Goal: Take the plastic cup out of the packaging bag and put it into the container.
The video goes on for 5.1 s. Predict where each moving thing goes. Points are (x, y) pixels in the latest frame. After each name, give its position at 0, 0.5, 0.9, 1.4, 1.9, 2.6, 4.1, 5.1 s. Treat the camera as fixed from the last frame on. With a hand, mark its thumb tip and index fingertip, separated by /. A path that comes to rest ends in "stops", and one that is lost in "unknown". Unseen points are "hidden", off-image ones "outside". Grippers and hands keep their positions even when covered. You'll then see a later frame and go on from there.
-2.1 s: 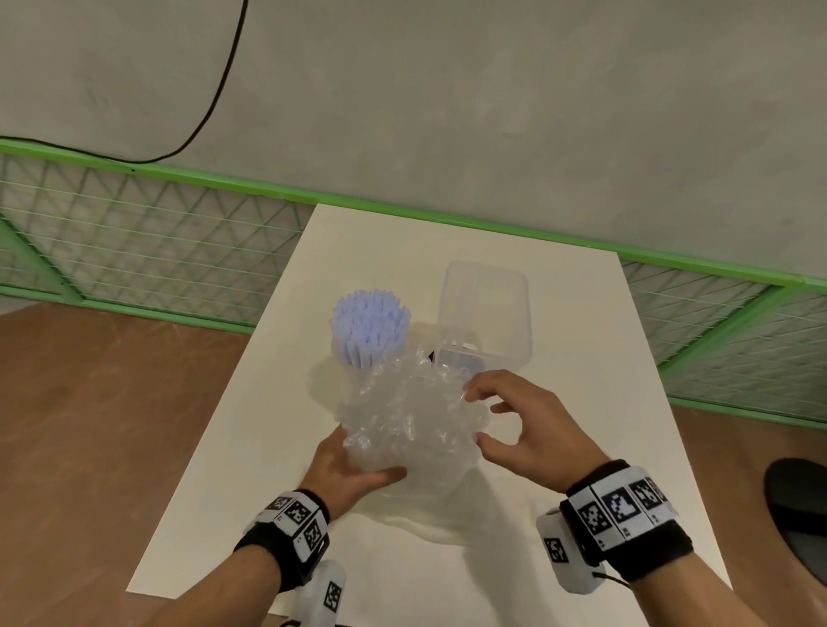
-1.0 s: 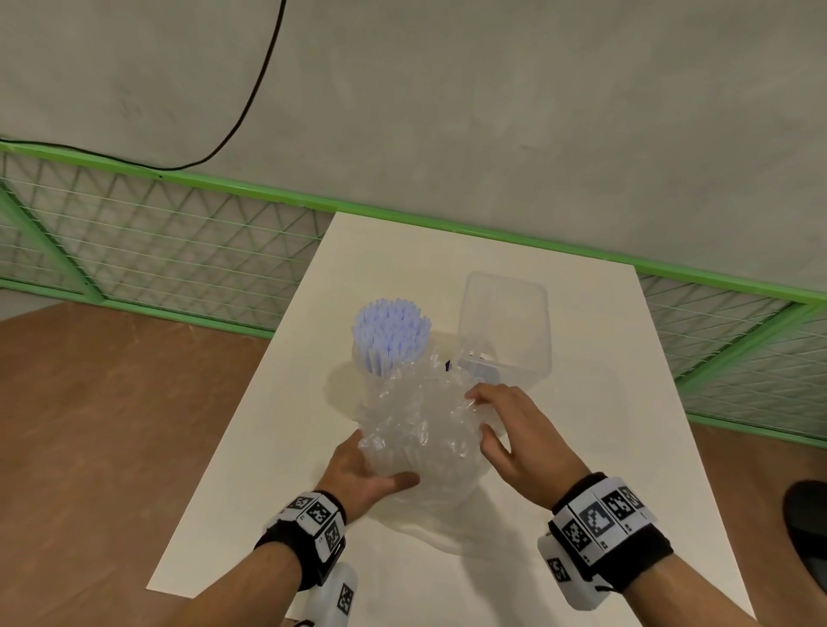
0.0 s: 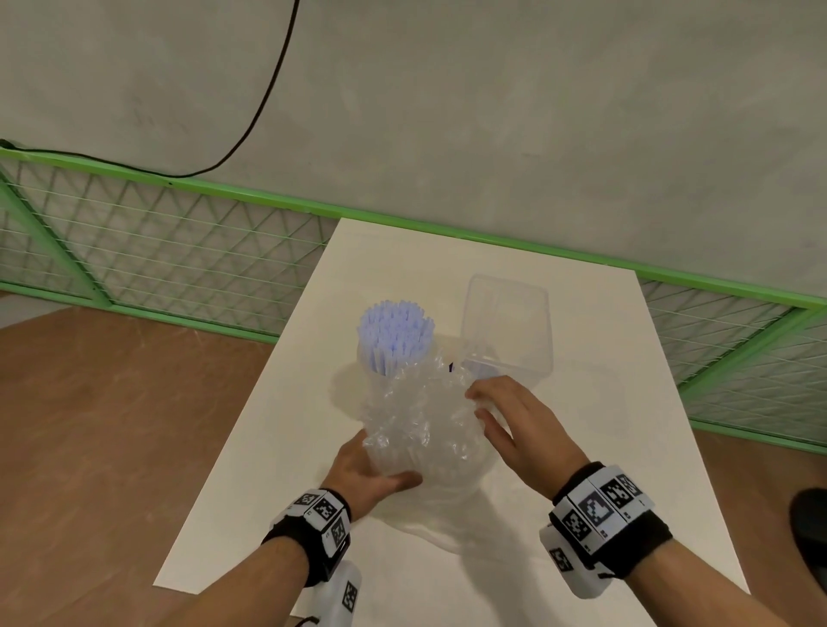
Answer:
small bunch of clear straws: hidden hidden hidden (465, 403) (618, 249) (506, 329) hidden hidden
small bunch of clear straws: hidden hidden hidden hidden hidden hidden (464, 418) (472, 389)
right hand: (480, 411)/(467, 399) (473, 410)/(461, 398) (475, 413)/(461, 402) (456, 366)/(466, 358) (653, 139)/(683, 130) (515, 288)/(514, 266) (460, 397)/(449, 378) (461, 339)/(460, 340)

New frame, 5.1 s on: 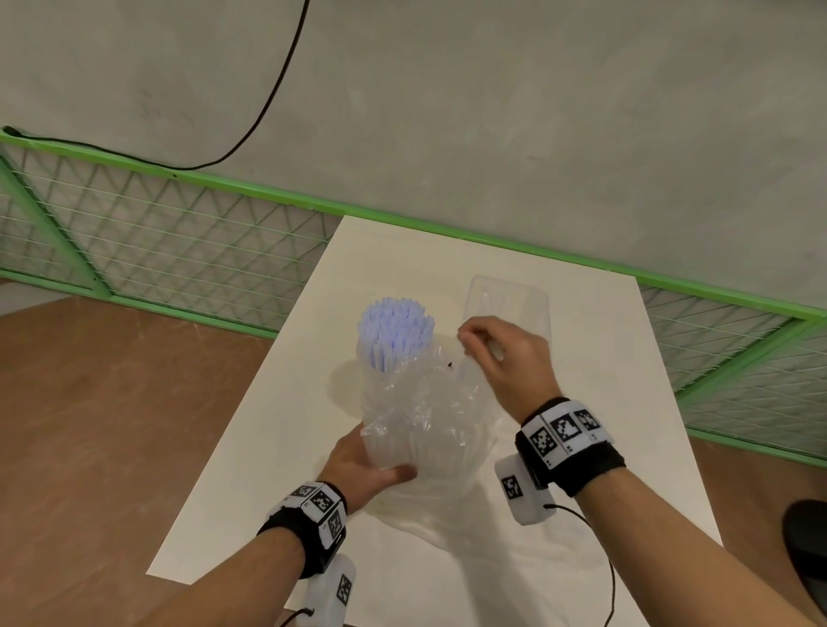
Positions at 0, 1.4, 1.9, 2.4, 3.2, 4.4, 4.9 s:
small bunch of clear straws: (470, 388) (484, 328) (484, 332) hidden hidden hidden hidden
right hand: (462, 337)/(460, 339) (488, 292)/(479, 273) (489, 296)/(475, 268) (473, 368)/(460, 359) (484, 344)/(480, 271) (486, 285)/(490, 252) (476, 444)/(457, 397)

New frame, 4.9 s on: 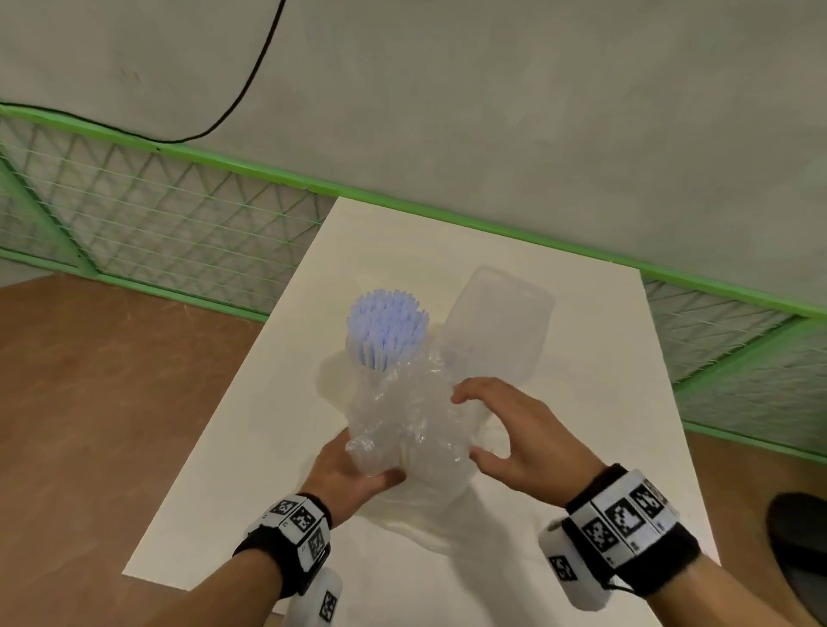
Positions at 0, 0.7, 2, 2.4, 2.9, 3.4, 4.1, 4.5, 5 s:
small bunch of clear straws: hidden hidden (465, 418) (486, 395) (559, 341) (607, 262) (487, 327) (487, 327) hidden
right hand: (470, 452)/(450, 402) (464, 430)/(455, 402) (474, 380)/(470, 370) (487, 340)/(505, 325) (591, 255)/(610, 237) (671, 170)/(699, 153) (493, 311)/(499, 264) (489, 282)/(492, 266) (502, 278)/(484, 247)

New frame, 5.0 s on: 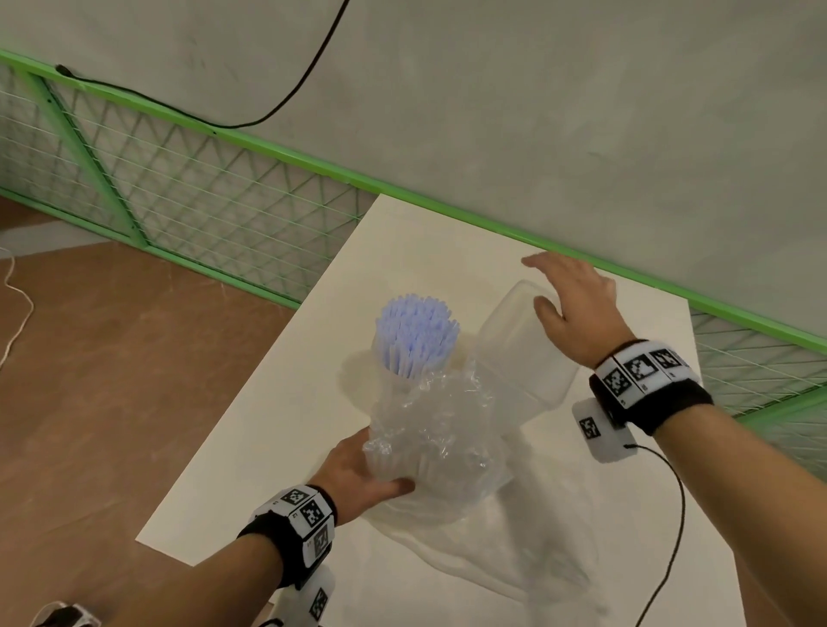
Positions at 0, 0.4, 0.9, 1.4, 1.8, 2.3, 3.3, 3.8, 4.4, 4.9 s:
small bunch of clear straws: hidden hidden hidden (479, 437) (477, 437) (491, 428) (517, 347) (511, 349) hidden hidden
right hand: (541, 297)/(525, 262) (470, 446)/(470, 366) (491, 421)/(486, 389) (479, 410)/(481, 400) (471, 403)/(477, 392) (496, 388)/(499, 370) (536, 297)/(538, 284) (504, 309)/(525, 277) (499, 325)/(505, 274) (598, 456)/(574, 411)

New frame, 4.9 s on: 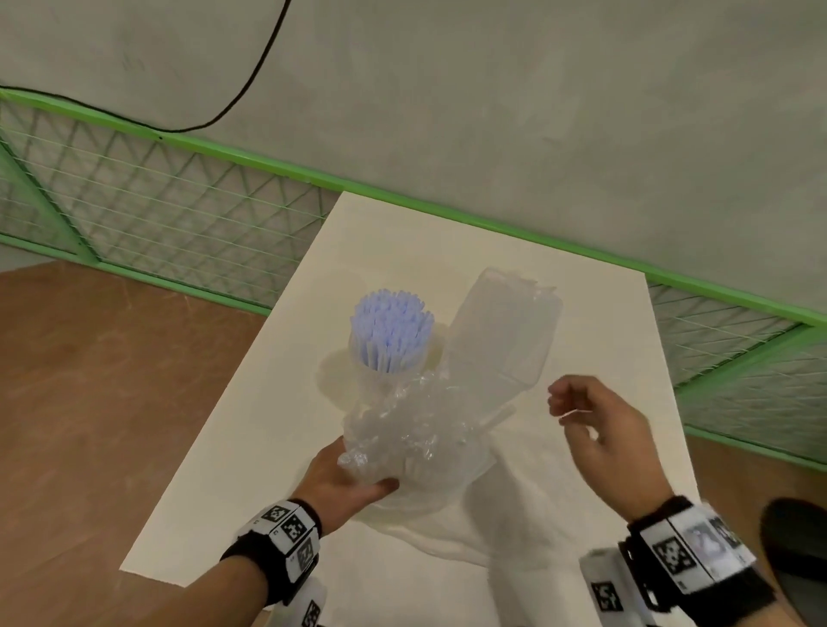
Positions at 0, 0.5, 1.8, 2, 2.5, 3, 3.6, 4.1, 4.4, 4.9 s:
bundle of clear straws in a plastic bag: (413, 440) (412, 461) (404, 434) (411, 432) (402, 429) (392, 425) (391, 420) stops
small bunch of clear straws: hidden hidden hidden hidden hidden (453, 454) (458, 450) (458, 441) (460, 434) (476, 430)
left hand: (400, 486)/(384, 445) (401, 547)/(385, 397) (415, 492)/(390, 409) (413, 486)/(385, 402) (422, 483)/(390, 403) (418, 483)/(387, 402) (420, 475)/(386, 396) stops
right hand: (574, 427)/(548, 387) (419, 530)/(447, 393) (398, 503)/(444, 370) (423, 504)/(472, 390) (425, 469)/(448, 417) (435, 446)/(445, 427) (443, 420)/(453, 415) (452, 409)/(454, 385) (456, 403)/(462, 382) (489, 377)/(484, 352)

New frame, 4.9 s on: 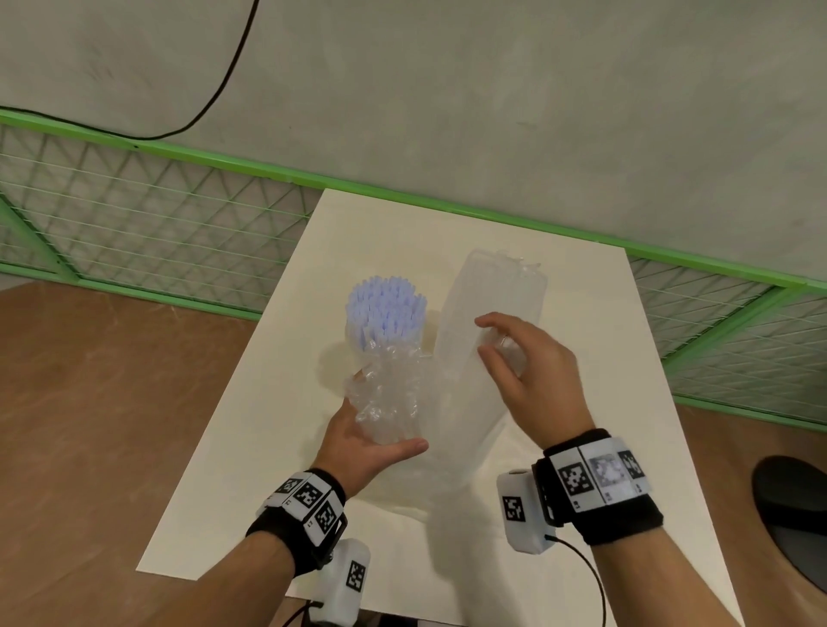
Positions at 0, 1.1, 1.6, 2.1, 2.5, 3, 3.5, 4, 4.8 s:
small bunch of clear straws: (476, 401) (475, 318) (476, 314) hidden hidden hidden hidden hidden hidden
right hand: (484, 349)/(478, 325) (483, 296)/(476, 274) (478, 288)/(476, 243) (472, 274)/(472, 250) (451, 372)/(417, 313) (436, 395)/(426, 362) (438, 388)/(432, 375) (442, 370)/(443, 359) (448, 359)/(445, 343)

